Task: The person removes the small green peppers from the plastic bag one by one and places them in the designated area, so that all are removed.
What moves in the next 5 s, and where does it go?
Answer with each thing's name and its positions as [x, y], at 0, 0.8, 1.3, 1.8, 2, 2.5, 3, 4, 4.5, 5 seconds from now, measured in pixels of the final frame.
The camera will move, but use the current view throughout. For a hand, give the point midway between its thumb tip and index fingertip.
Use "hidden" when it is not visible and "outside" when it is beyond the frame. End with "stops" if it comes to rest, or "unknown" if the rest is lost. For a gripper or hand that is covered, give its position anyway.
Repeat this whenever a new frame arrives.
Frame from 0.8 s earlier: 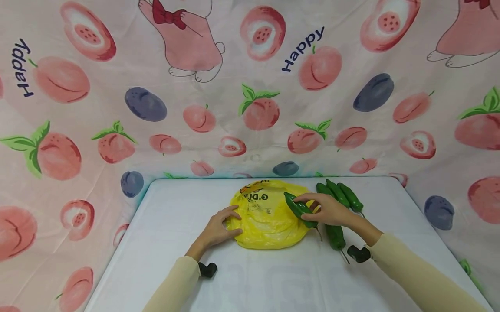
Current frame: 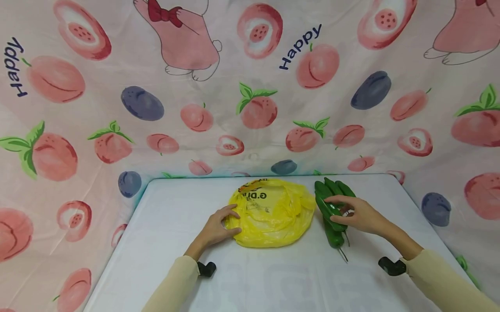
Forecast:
small green pepper: [332, 215] [353, 223] [355, 226] [353, 227] [353, 228] [356, 231] stops
right hand: [328, 211] [350, 216] [353, 219] [352, 222] [352, 223] [355, 227] [354, 227] [353, 226] [354, 224] [354, 216]

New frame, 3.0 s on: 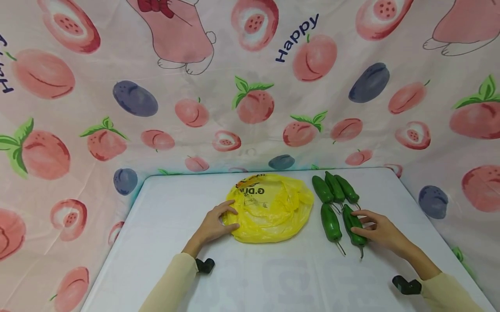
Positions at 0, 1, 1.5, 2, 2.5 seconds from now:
right hand: [352, 222] [351, 220] [352, 218] [352, 210] [352, 203]

